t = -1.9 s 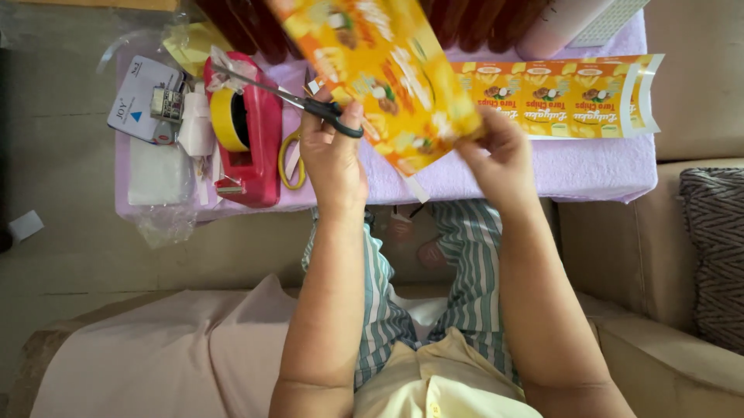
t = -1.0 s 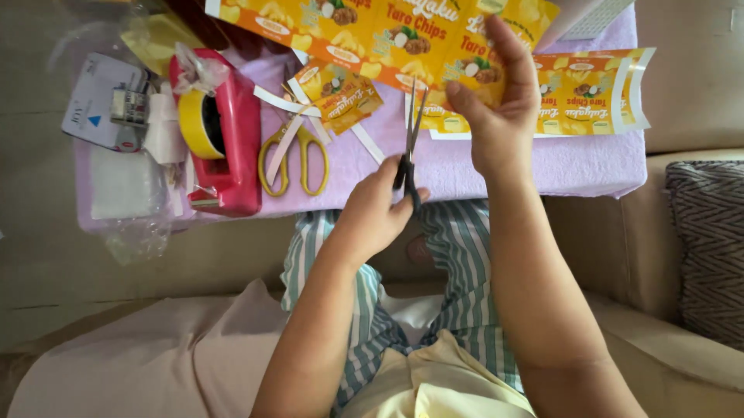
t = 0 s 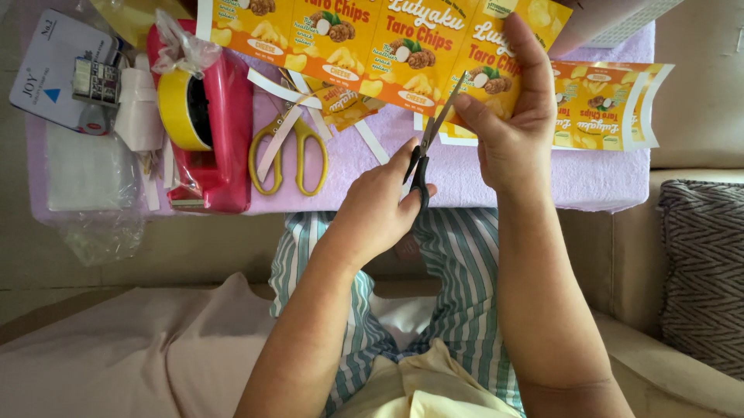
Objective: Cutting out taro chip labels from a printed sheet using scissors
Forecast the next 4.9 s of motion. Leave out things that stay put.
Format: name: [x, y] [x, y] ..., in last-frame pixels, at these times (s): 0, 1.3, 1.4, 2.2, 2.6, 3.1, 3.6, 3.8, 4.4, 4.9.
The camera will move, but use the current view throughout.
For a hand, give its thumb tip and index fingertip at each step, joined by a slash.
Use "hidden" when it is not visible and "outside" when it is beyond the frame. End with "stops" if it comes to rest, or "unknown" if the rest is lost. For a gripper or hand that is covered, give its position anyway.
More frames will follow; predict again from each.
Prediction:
right hand: [458, 99]/[514, 24] [457, 101]/[514, 24] [457, 100]/[513, 25] [456, 101]/[511, 27] [456, 100]/[511, 27] [456, 100]/[511, 27] [452, 107]/[503, 35] stops

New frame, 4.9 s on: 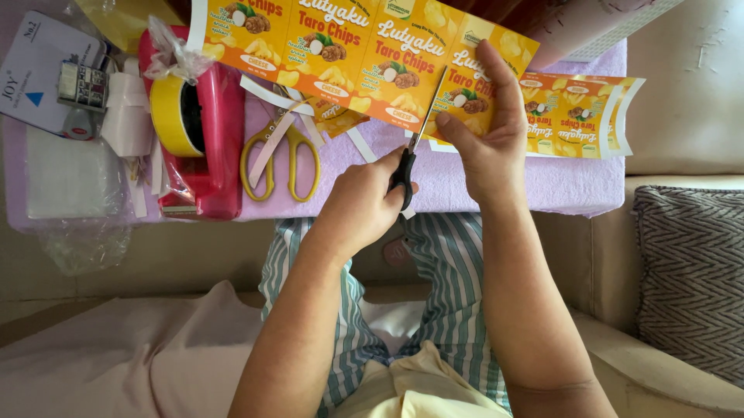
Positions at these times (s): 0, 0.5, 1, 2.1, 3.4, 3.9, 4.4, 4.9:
black-handled scissors: [413, 144] [409, 149] [390, 166] [353, 195] [320, 189] [320, 185] [320, 185] [325, 181]
yellow printed sheet of taro chip labels: [364, 55] [356, 54] [342, 67] [322, 95] [338, 73] stops
left hand: [412, 189]/[413, 151] [413, 179]/[414, 123] [375, 196]/[396, 143] [331, 223]/[352, 185] [275, 212]/[327, 170] [266, 203]/[328, 167] stops
right hand: [439, 117]/[485, 51] [466, 106]/[515, 40] [447, 107]/[430, 69] [405, 159]/[388, 118] [390, 160]/[389, 92] [387, 159]/[387, 85] stops

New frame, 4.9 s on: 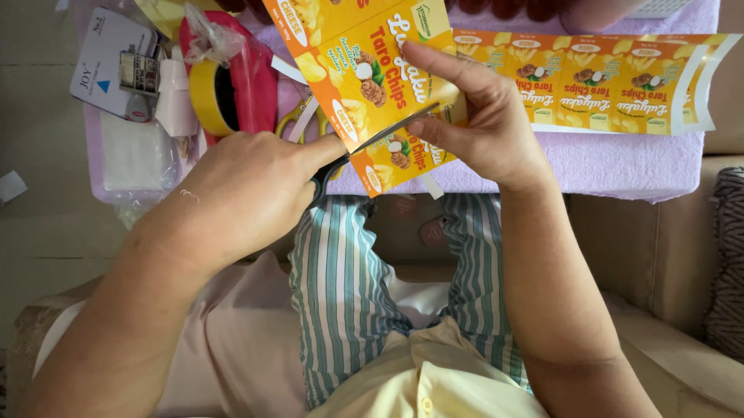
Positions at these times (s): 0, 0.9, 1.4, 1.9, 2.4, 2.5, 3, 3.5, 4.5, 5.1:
black-handled scissors: [346, 157] [340, 167] [338, 168] [335, 171] [334, 171] [332, 175] [332, 175] [348, 155] [307, 66] [319, 71]
yellow printed sheet of taro chip labels: [358, 42] [336, 38] [335, 38] [329, 40] [328, 38] [319, 40] [319, 39] [361, 34] outside [658, 16]
single yellow taro chip label: hidden hidden hidden hidden hidden hidden hidden [398, 148] [354, 48] [375, 54]
left hand: [291, 176]/[350, 141] [295, 178]/[332, 154] [293, 179]/[335, 155] [305, 177]/[311, 173] [307, 176]/[315, 168] [309, 176]/[316, 164] [309, 174]/[323, 161] [307, 178]/[344, 137] [340, 88]/[318, 69] [357, 111]/[333, 72]
right hand: [406, 130]/[409, 51] [395, 137]/[397, 60] [394, 134]/[396, 58] [390, 135]/[389, 64] [389, 137]/[389, 64] [387, 139]/[386, 69] [385, 141]/[386, 65] [414, 124]/[420, 47] [549, 36]/outside [503, 37]/[524, 22]

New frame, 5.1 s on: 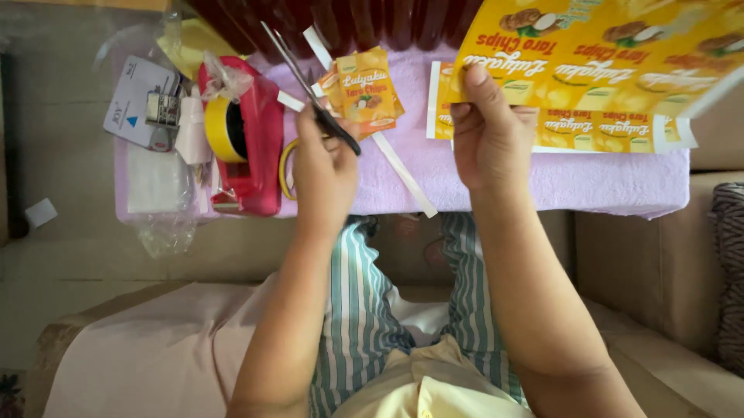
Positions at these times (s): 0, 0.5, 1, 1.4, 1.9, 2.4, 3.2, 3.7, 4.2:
black-handled scissors: [316, 104] [419, 136] [418, 128] [419, 126] [419, 124] [419, 123] [415, 116] [413, 113] [410, 110]
yellow printed sheet of taro chip labels: [604, 52] [586, 58] [581, 57] [583, 57] [584, 55] [581, 55] [569, 52] [561, 51] [554, 51]
left hand: [351, 139]/[329, 105] [425, 184]/[410, 128] [426, 175]/[414, 120] [424, 174]/[414, 117] [407, 181]/[416, 116] [411, 177]/[416, 119] [410, 173]/[409, 112] [417, 165]/[409, 111] [417, 156]/[408, 106]
right hand: [473, 73]/[492, 60] [460, 76]/[462, 68] [454, 75]/[463, 64] [454, 74]/[464, 62] [454, 73]/[464, 60] [450, 73]/[464, 58] [438, 79]/[460, 63] [427, 78]/[443, 66] [421, 78]/[437, 67]

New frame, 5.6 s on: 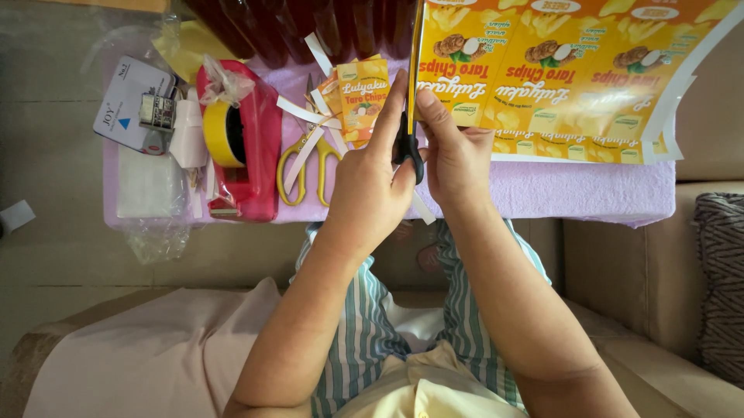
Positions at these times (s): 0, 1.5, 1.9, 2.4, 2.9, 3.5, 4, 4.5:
black-handled scissors: [409, 107] [389, 98] [300, 113] [257, 100] [373, 152] [401, 150] [397, 147] [396, 145]
yellow printed sheet of taro chip labels: [552, 66] [535, 67] [515, 46] [327, 54] [405, 40] [370, 51] stops
left hand: [405, 164]/[400, 78] [394, 148]/[379, 65] [324, 112]/[323, 104] [312, 99]/[286, 88] [399, 199]/[388, 162] [393, 199]/[386, 138] [387, 196]/[385, 137] [389, 194]/[385, 136]
right hand: [423, 96]/[436, 76] [407, 105]/[418, 122] [404, 117]/[415, 103] [460, 83]/[545, 27] [466, 87]/[522, 20] [433, 98]/[489, 27] stops

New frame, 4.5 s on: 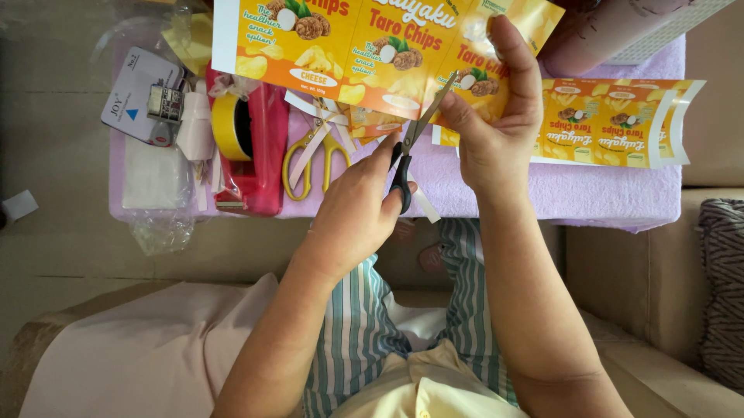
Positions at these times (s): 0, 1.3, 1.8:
right hand: [444, 96]/[504, 29] [442, 95]/[502, 30] [431, 103]/[486, 35]

